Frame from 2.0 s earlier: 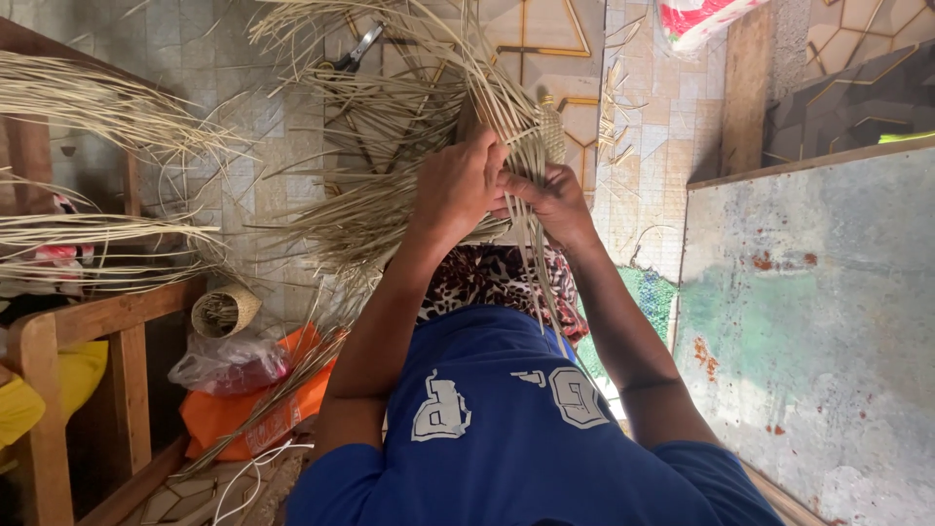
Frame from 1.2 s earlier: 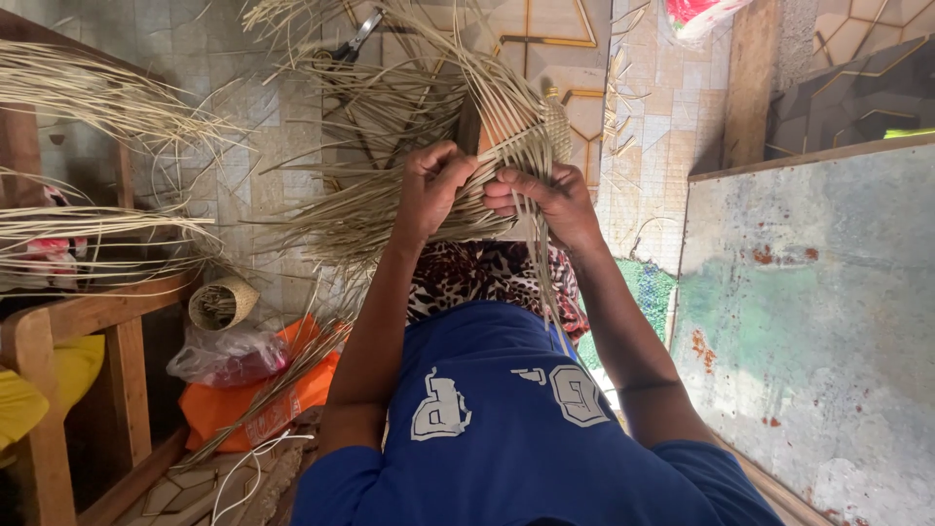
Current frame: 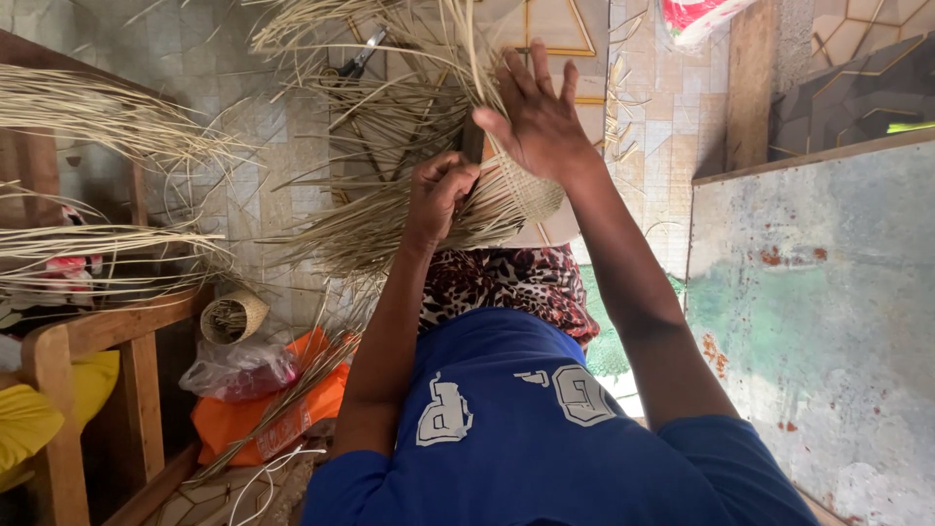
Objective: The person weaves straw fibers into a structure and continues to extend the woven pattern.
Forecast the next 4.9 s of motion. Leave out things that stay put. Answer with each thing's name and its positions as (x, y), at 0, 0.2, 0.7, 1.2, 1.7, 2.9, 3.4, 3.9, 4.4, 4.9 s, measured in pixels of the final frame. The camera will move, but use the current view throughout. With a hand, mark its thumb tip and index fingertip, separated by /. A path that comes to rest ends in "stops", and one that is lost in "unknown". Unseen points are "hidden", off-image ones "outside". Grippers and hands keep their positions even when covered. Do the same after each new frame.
left hand: (474, 169)/(452, 192) (473, 168)/(453, 192) (474, 174)/(463, 198) (476, 171)/(469, 198) (476, 174)/(469, 201) (470, 175)/(464, 178) (472, 173)/(471, 178) (469, 178)/(461, 143) (473, 181)/(467, 137) (472, 193)/(468, 146)
right hand: (481, 111)/(497, 66) (468, 74)/(509, 31) (498, 164)/(511, 152) (512, 188)/(550, 139) (477, 132)/(493, 79) (479, 191)/(475, 168) (484, 190)/(478, 165) (578, 180)/(556, 171) (581, 168)/(560, 167) (557, 190)/(545, 170)

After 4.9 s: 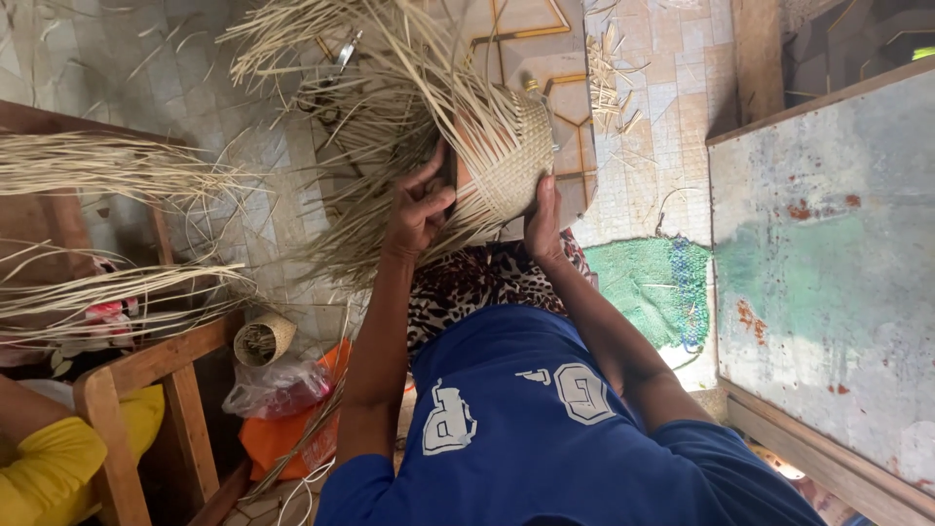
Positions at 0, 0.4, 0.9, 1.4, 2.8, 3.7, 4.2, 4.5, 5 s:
partly woven straw basket on a wooden mold: (501, 153) (501, 153) (502, 157) (494, 157) (486, 160) (478, 164) (478, 160) stops
left hand: (453, 193)/(444, 147) (452, 194)/(437, 149) (452, 198)/(436, 150) (455, 195)/(444, 146) (437, 187)/(432, 197) (450, 211)/(452, 202) (441, 198)/(447, 201) (418, 167)/(418, 161) (428, 136)/(427, 138)
right hand: (543, 177)/(531, 157) (527, 162)/(549, 117) (519, 150)/(529, 128) (470, 190)/(504, 111) (464, 186)/(487, 111) (464, 186)/(486, 108) (461, 187)/(483, 111) stops

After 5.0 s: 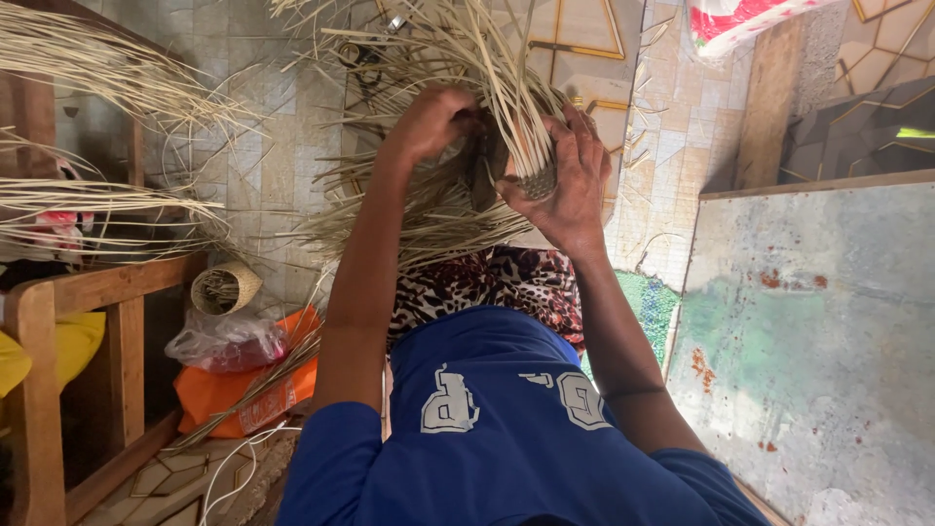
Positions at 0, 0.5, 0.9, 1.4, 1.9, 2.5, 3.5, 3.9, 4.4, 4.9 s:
left hand: (472, 124)/(470, 126) (461, 191)/(463, 196) (460, 106)/(478, 97) (444, 130)/(465, 119) (478, 190)/(490, 183) (508, 179)/(486, 178) (499, 167)/(485, 127) (498, 168)/(486, 130) (510, 167)/(511, 168) (506, 159)/(504, 163)
right hand: (501, 187)/(543, 117) (503, 185)/(546, 118) (504, 184)/(549, 116) (502, 185)/(548, 119) (498, 184)/(543, 117) (538, 169)/(559, 106) (498, 169)/(519, 169) (508, 195)/(509, 181) (532, 164)/(522, 157) (532, 184)/(520, 165)

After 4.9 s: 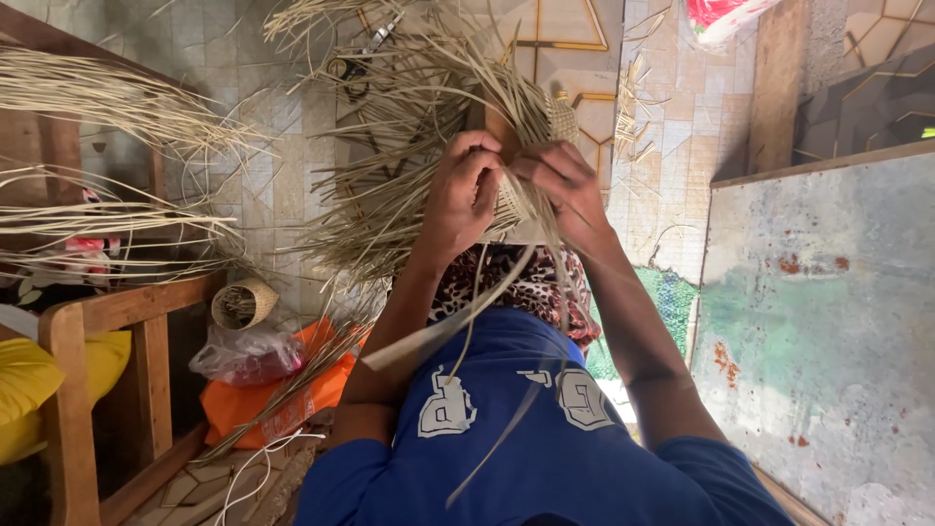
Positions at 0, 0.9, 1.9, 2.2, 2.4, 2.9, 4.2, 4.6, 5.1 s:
left hand: (498, 165)/(496, 169) (504, 166)/(505, 162) (521, 156)/(477, 95) (516, 159)/(506, 152) (515, 160)/(506, 156) (512, 159)/(513, 152) (529, 148)/(517, 119) (533, 144)/(483, 82) (539, 145)/(516, 91)
right hand: (523, 187)/(511, 170) (519, 174)/(515, 180) (536, 183)/(532, 172) (543, 148)/(535, 133) (533, 147)/(524, 125) (522, 143)/(520, 135) (548, 133)/(542, 124) (541, 161)/(540, 152) (544, 134)/(545, 127)

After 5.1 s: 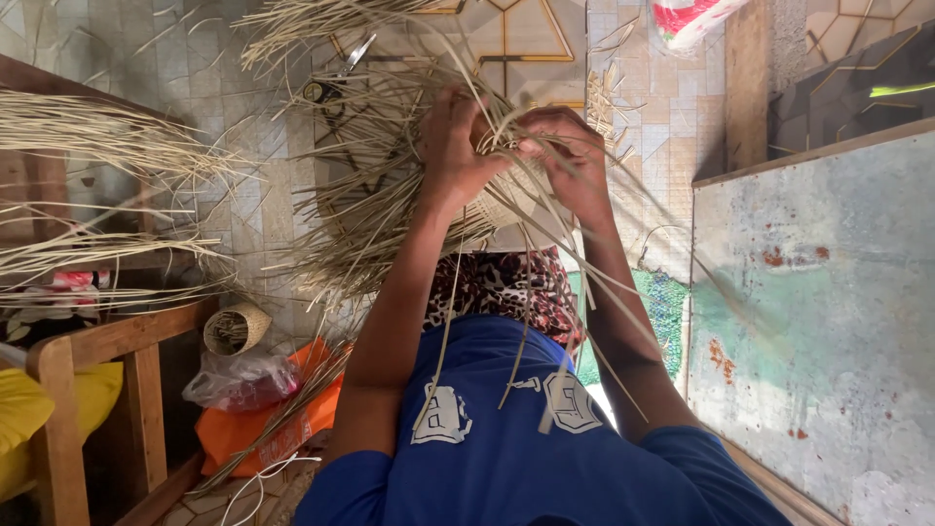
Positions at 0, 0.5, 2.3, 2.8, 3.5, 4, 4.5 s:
left hand: (517, 153)/(491, 102) (496, 130)/(480, 110) (482, 90)/(475, 94) (483, 74)/(466, 80) (480, 68)/(473, 78) (466, 81)/(431, 93) (472, 177)/(461, 183)
right hand: (518, 141)/(519, 134) (522, 181)/(522, 165) (505, 199)/(475, 217) (534, 177)/(525, 170) (538, 148)/(532, 146) (392, 277)/(380, 276) (447, 253)/(424, 253)

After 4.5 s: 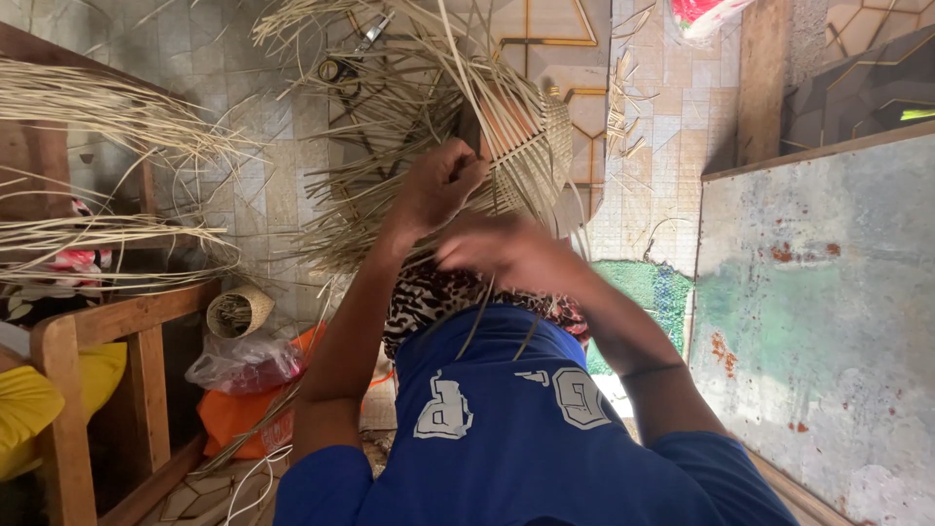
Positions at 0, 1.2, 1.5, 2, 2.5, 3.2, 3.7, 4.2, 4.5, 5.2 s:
right hand: (463, 249)/(441, 249) (516, 197)/(553, 119) (461, 90)/(500, 23) (557, 180)/(604, 112) (561, 153)/(573, 124) (563, 150)/(570, 119) (558, 143)/(567, 121) (555, 145)/(564, 123) (554, 154)/(562, 124) (546, 154)/(560, 125)

